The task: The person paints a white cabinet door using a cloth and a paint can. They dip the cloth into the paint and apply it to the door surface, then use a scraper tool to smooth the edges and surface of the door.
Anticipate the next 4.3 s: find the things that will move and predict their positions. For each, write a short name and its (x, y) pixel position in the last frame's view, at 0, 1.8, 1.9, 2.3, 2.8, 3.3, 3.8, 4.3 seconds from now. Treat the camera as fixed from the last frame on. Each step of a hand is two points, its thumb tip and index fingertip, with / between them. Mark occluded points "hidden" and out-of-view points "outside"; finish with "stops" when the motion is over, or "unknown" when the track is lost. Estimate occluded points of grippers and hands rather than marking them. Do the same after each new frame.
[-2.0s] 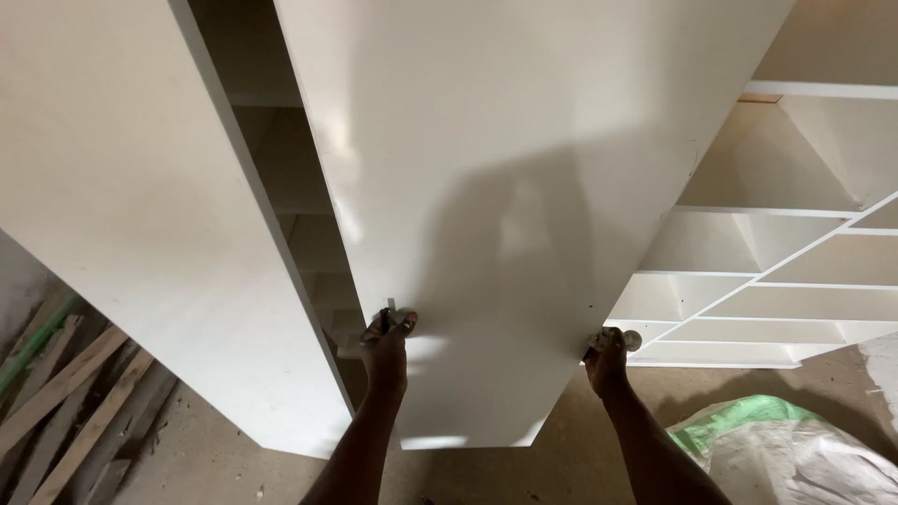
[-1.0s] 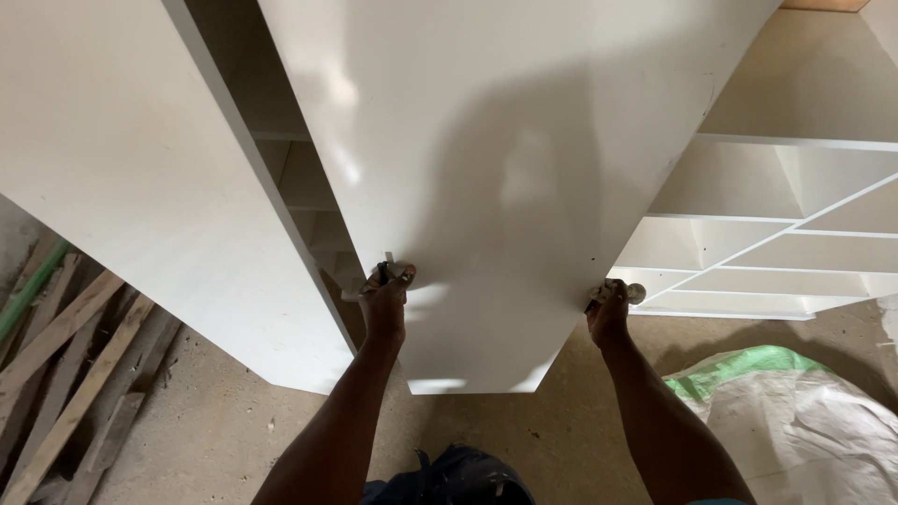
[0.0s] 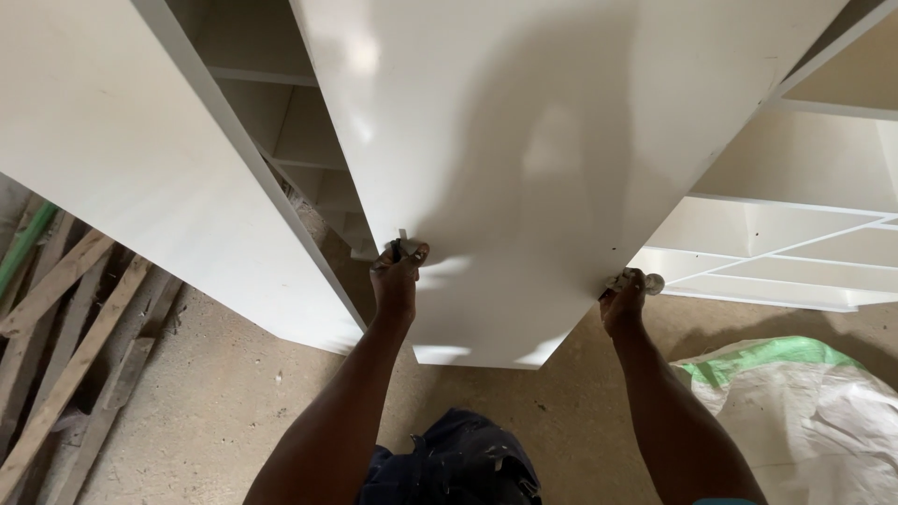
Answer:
white cabinet door with bar handle: (522, 161) (496, 187) (496, 187) (496, 187) hidden hidden hidden hidden
paint-soaked white cloth: (641, 283) (491, 409) (440, 396) (92, 445) outside outside outside outside
left hand: (428, 243)/(410, 262) (321, 395)/(322, 398) (256, 415)/(268, 407) outside outside outside outside outside
right hand: (625, 268)/(617, 264) (465, 419)/(465, 424) (428, 409)/(418, 408) (107, 467)/(81, 470) outside outside outside outside

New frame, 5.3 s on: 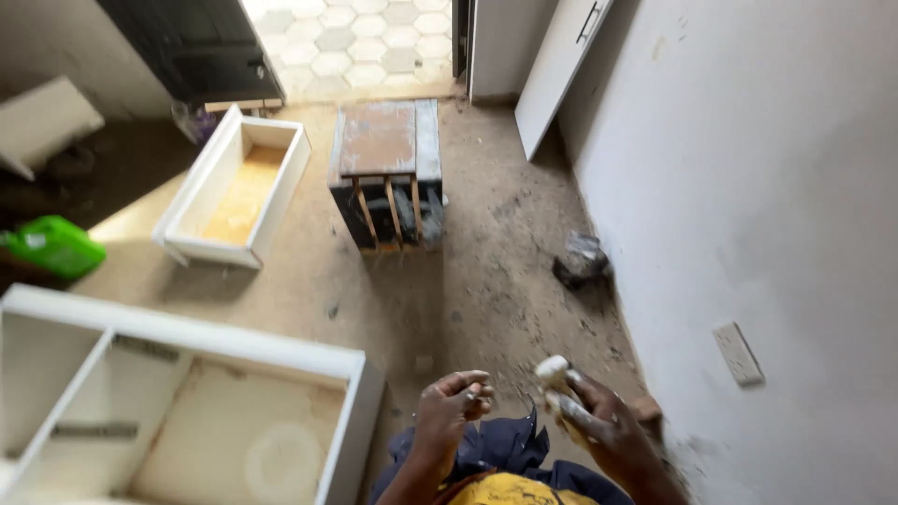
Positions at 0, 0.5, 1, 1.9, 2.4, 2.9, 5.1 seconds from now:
white cabinet door with black bar handle: (564, 56) (564, 56) (564, 56) (564, 56) (564, 56) (661, 45) outside
paint-soaked white cloth: (558, 384) (563, 199) (595, 17) outside outside (628, 12) outside
left hand: (477, 385)/(489, 377) (513, 147)/(507, 159) (498, 64)/(502, 77) outside outside outside unknown
right hand: (551, 399)/(540, 380) (556, 198)/(549, 203) (587, 17)/(581, 28) outside outside (632, 10)/(634, 11) outside

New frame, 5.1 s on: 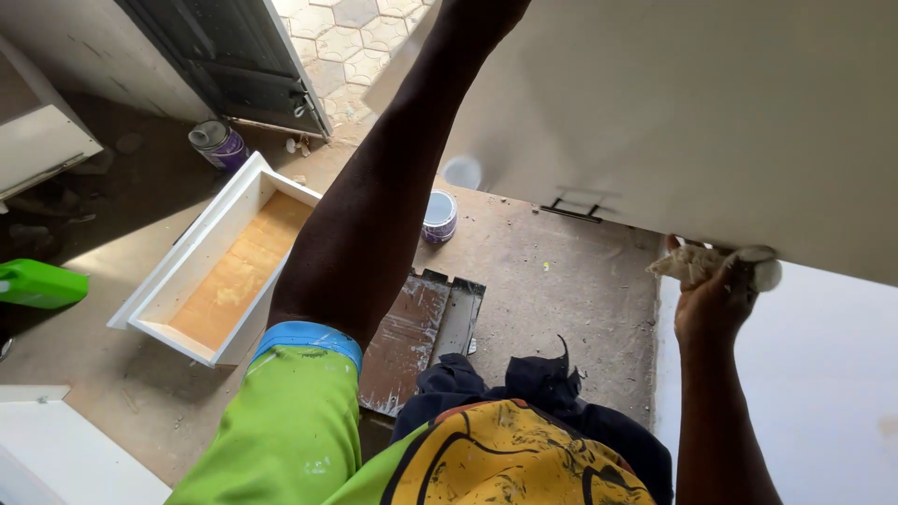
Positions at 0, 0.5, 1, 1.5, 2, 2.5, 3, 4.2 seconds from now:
white cabinet door with black bar handle: (645, 112) (570, 202) (545, 261) (520, 281) (454, 324) (446, 347) (450, 339) (471, 324)
paint-soaked white cloth: (704, 265) (653, 323) (589, 374) (556, 381) (537, 389) (542, 408) (615, 396) (616, 503)
right hand: (742, 246)/(760, 228) (682, 287)/(669, 272) (607, 341)/(584, 340) (563, 375)/(548, 386) (555, 366)/(540, 383) (554, 391)/(546, 409) (615, 383)/(606, 396) outside

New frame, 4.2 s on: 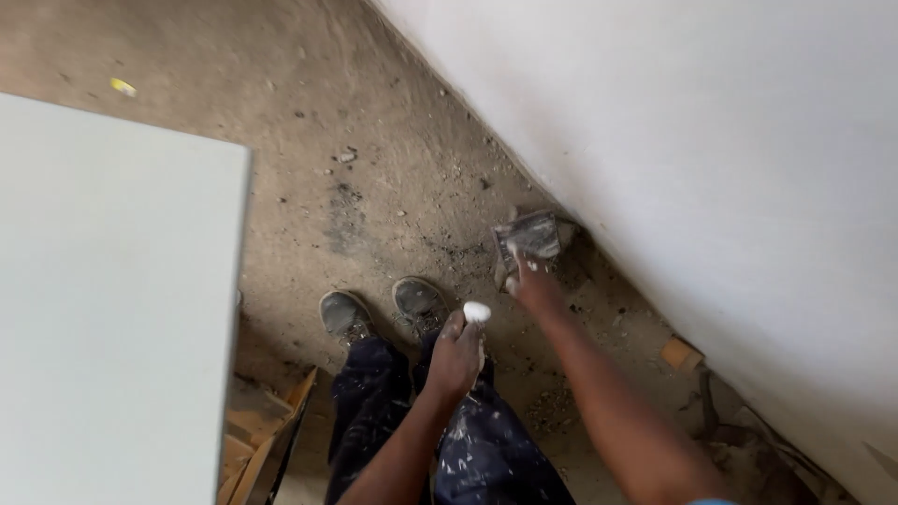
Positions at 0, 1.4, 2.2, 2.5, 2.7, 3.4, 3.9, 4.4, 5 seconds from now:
paint-soaked white cloth: (476, 320) outside outside outside outside outside outside outside outside
gray paint-stained sandpaper sheet: (528, 236) (223, 130) outside outside outside (189, 120) (122, 103) outside outside
left hand: (476, 324)/(465, 308) outside outside outside outside outside outside outside outside
right hand: (510, 282)/(514, 248) (188, 159)/(197, 126) outside outside outside (113, 102)/(155, 94) (35, 94)/(84, 70) outside outside

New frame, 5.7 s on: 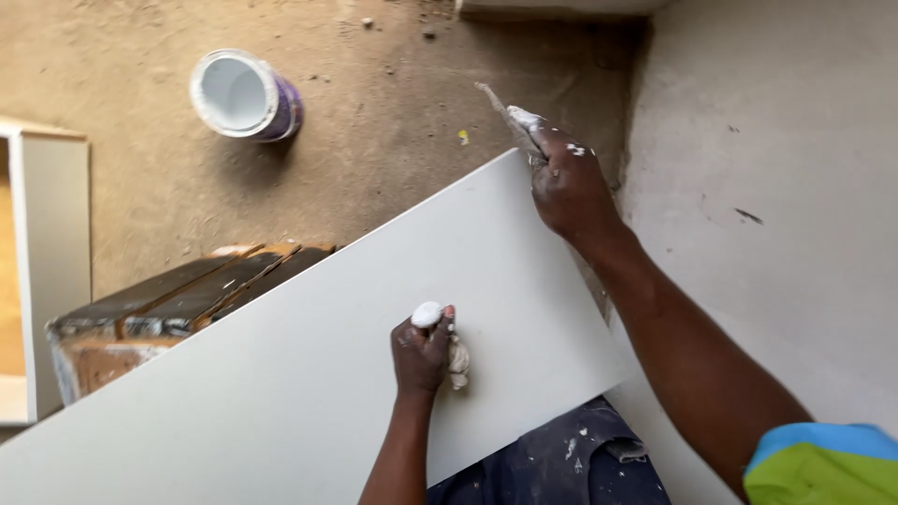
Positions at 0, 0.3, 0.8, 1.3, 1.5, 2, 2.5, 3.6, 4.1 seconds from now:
paint-soaked white cloth: (449, 341) (419, 346) (224, 378) (225, 384) (221, 383) (131, 441) (129, 447) (325, 480) outside
gray paint-stained sandpaper sheet: (512, 123) (470, 181) (486, 167) (503, 160) (382, 224) (352, 241) (330, 250) (697, 433) (511, 447)
left hand: (451, 311)/(445, 338) (417, 317)/(419, 343) (204, 352)/(226, 371) (206, 359)/(220, 377) (207, 362)/(219, 372) (96, 430)/(132, 435) (99, 433)/(134, 440) (326, 452)/(322, 483) (349, 478)/outside
right hand: (528, 143)/(523, 136) (481, 190)/(479, 194) (506, 178)/(509, 185) (526, 166)/(524, 160) (409, 239)/(407, 233) (369, 255)/(358, 231) (357, 267)/(350, 247) (705, 440)/(703, 441) (479, 468)/(485, 455)

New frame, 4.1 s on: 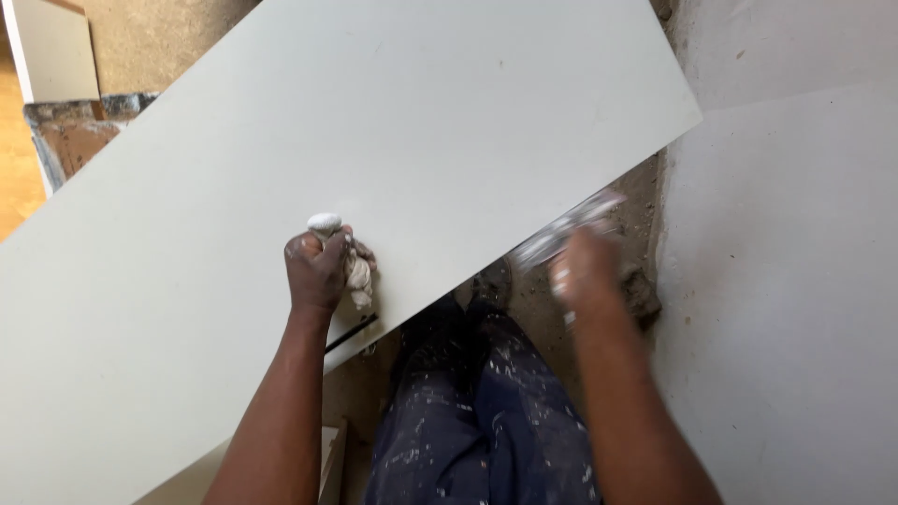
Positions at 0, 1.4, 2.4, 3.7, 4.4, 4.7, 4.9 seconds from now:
paint-soaked white cloth: (352, 262) (361, 269) (344, 284) (338, 293) (326, 292) (332, 293) (335, 294)
gray paint-stained sandpaper sheet: (567, 230) (706, 147) (391, 353) (446, 316) (363, 359) (363, 348) (348, 356)
left hand: (370, 225)/(357, 268) (356, 236)/(358, 256) (365, 272)/(342, 297) (361, 284)/(341, 304) (352, 286)/(333, 302) (340, 275)/(328, 292) (342, 276)/(326, 293)
right hand: (528, 256)/(534, 249) (717, 156)/(725, 140) (391, 357)/(413, 350) (450, 320)/(480, 314) (361, 369)/(375, 354) (363, 349)/(372, 336) (355, 357)/(358, 344)

